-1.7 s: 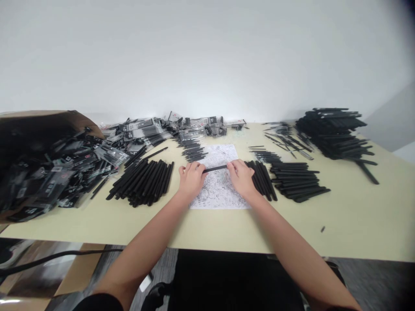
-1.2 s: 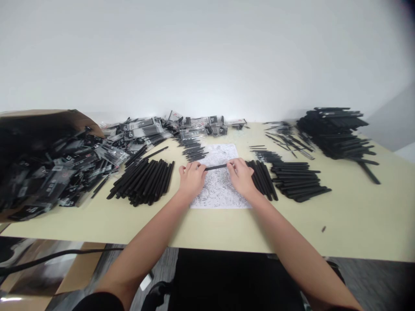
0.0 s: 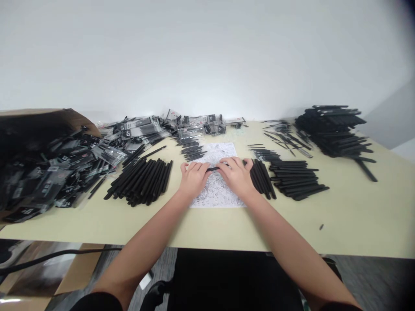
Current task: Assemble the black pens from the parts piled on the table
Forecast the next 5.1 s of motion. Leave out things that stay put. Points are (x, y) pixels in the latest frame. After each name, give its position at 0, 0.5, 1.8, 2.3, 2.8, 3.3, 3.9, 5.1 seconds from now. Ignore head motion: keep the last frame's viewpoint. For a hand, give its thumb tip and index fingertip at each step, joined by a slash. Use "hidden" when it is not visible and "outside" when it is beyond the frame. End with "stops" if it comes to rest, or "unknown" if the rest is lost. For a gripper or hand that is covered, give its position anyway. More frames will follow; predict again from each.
left hand: (210, 172)/(210, 166) (211, 173)/(209, 168) (208, 172)/(209, 167) (208, 169)/(207, 169) (209, 170)/(208, 168) (207, 170)/(208, 166) (208, 169)/(206, 170) (202, 165)/(203, 164)
right hand: (219, 169)/(217, 168) (220, 169)/(219, 168) (222, 167)/(223, 167) stops

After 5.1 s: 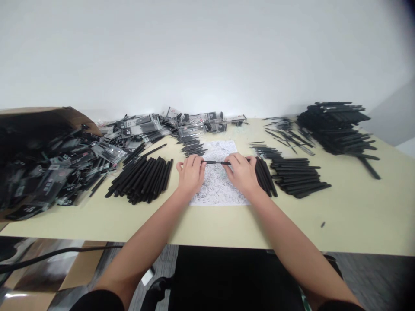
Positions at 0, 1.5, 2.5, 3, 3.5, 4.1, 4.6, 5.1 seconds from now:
black pen tip section: (209, 162) (187, 160) (203, 166) (197, 164) stops
left hand: (203, 163)/(204, 162) (191, 157)/(193, 158) (212, 164)/(214, 164) (211, 159)/(209, 161) (212, 159)/(209, 162) (213, 161)/(209, 165) stops

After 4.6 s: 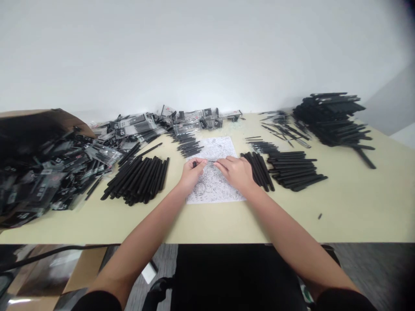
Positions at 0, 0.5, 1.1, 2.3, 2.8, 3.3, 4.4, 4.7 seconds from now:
black pen barrel: (224, 166) (221, 165) (219, 166) (231, 154) (253, 142) (254, 138) (232, 160) (235, 160)
black pen tip section: (195, 164) (195, 165) (194, 166) (217, 182) (259, 213) (266, 215) (203, 163) (204, 163)
thin pen refill: (212, 162) (211, 162) (211, 164) (222, 147) (247, 132) (248, 127) (217, 152) (234, 147)
left hand: (210, 160)/(205, 165) (209, 161)/(205, 165) (209, 162)/(206, 167) (232, 180)/(228, 183) (278, 214)/(263, 190) (288, 219)/(275, 193) (208, 157)/(208, 158) (214, 159)/(210, 156)
right hand: (215, 163)/(218, 165) (215, 164)/(218, 165) (214, 164)/(218, 164) (224, 149)/(221, 151) (248, 135)/(241, 140) (254, 134)/(248, 134) (226, 155)/(223, 147) (234, 154)/(226, 152)

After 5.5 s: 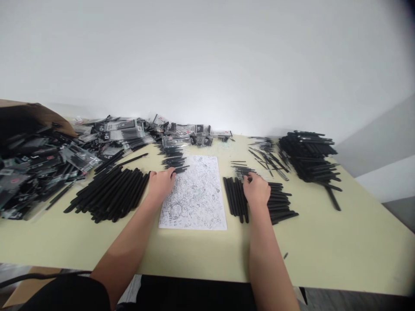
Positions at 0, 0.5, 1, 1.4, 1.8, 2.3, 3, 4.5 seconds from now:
black pen barrel: hidden hidden hidden hidden (225, 175) (215, 178) (202, 183) (205, 185)
black pen tip section: hidden hidden hidden hidden hidden (180, 181) (189, 187) (178, 168)
thin pen refill: (180, 170) (179, 173) (179, 173) (180, 173) (183, 174) (189, 176) (195, 181) (191, 174)
left hand: (173, 174)/(173, 170) (173, 175)/(175, 176) (173, 177)/(175, 177) (173, 177)/(175, 176) (176, 177)/(179, 175) (183, 178)/(185, 177) (193, 183)/(196, 183) (175, 163)/(173, 165)
right hand: (247, 177)/(247, 175) (245, 178)/(247, 176) (244, 176)/(250, 169) (234, 180)/(232, 169) (229, 180)/(222, 168) (217, 180)/(213, 174) (206, 186)/(200, 180) (203, 186)/(206, 173)

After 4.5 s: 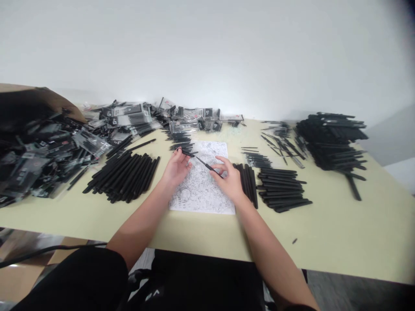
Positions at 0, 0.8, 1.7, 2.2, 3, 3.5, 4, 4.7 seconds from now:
black pen tip section: (186, 153) (190, 156) (197, 159) (197, 159) (195, 156) (195, 158) stops
left hand: (183, 148)/(181, 150) (189, 150)/(184, 151) (198, 157)/(193, 156) (197, 157)/(192, 154) (199, 159)/(195, 151) (199, 159)/(193, 154) stops

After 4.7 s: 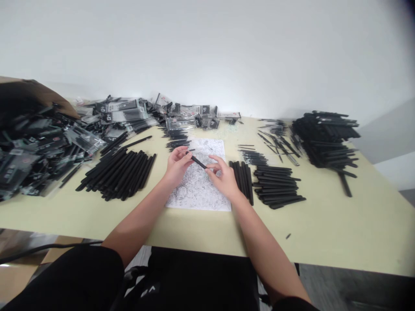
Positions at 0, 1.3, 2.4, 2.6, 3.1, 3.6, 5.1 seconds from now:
left hand: (193, 154)/(187, 149) (193, 155)/(185, 149) (193, 155)/(189, 148) (193, 155)/(188, 149) (193, 155)/(188, 149) (194, 156)/(188, 150) (203, 164)/(197, 155)

